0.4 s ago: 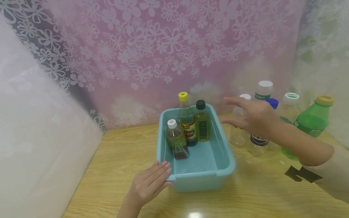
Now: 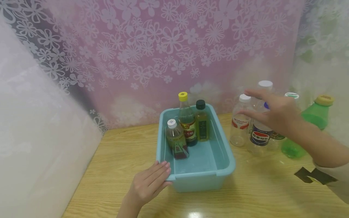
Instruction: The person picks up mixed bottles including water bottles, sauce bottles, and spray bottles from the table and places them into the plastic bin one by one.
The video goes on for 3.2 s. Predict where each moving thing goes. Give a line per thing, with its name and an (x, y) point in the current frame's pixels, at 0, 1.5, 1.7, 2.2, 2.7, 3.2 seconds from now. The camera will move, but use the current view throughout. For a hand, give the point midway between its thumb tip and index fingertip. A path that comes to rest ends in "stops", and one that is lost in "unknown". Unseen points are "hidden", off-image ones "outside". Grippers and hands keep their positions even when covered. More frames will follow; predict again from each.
clear Pepsi bottle with blue cap: (263, 129) (262, 128) (262, 127) (263, 128) (261, 134) (258, 141)
right hand: (246, 103) (260, 102) (261, 103) (265, 104) (266, 113) (257, 120)

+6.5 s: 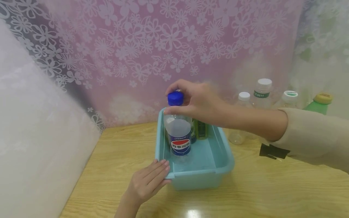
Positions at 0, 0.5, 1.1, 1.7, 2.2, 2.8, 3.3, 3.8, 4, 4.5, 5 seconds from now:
clear Pepsi bottle with blue cap: (179, 131) (171, 134) (173, 138) (175, 145) (175, 146) (176, 145) (175, 147) stops
right hand: (171, 105) (161, 113) (163, 119) (167, 125) (165, 129) (168, 129) (168, 131) (167, 132) (167, 132) (173, 130) (183, 132)

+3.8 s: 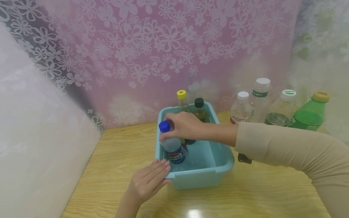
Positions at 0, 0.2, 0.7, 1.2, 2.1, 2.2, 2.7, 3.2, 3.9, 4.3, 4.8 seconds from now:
clear water bottle with red and white label: (240, 113) (240, 113) (240, 113) (240, 113) (240, 113) (240, 113) (240, 113) (240, 113) (240, 113) (237, 119) (237, 119)
right hand: (167, 132) (166, 131) (172, 130) (183, 132) (206, 109) (209, 107) (223, 98) (233, 93) (235, 98) (239, 98) (239, 97)

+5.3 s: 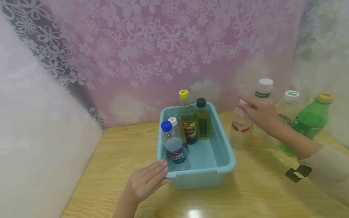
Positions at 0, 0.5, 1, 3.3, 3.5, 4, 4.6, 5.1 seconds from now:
clear water bottle with red and white label: (242, 124) (243, 124) (247, 119) hidden (205, 128) (192, 137) (178, 150) (176, 153)
right hand: (241, 101) (241, 101) (250, 92) unknown

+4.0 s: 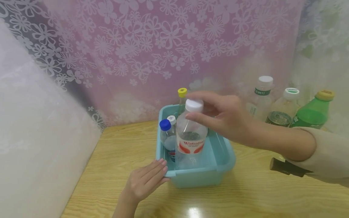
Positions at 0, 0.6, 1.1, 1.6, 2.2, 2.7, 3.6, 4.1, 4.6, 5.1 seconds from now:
clear water bottle with red and white label: (191, 137) (177, 150) (175, 152) (176, 155) (177, 157) stops
right hand: (191, 111) (174, 131) (170, 138) (171, 144) (171, 149) (173, 151) (191, 145) (212, 131) (241, 116) (280, 95)

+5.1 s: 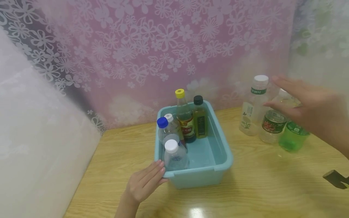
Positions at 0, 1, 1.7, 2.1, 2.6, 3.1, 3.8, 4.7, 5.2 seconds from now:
green Sprite bottle with yellow cap: (298, 128) (298, 128) (300, 121) (300, 124) (296, 131) (289, 134) (266, 132) (250, 109) (239, 98)
right hand: (273, 93) (310, 80) (311, 87) (312, 93) (307, 99) (300, 104) (271, 106) (261, 84) (248, 72)

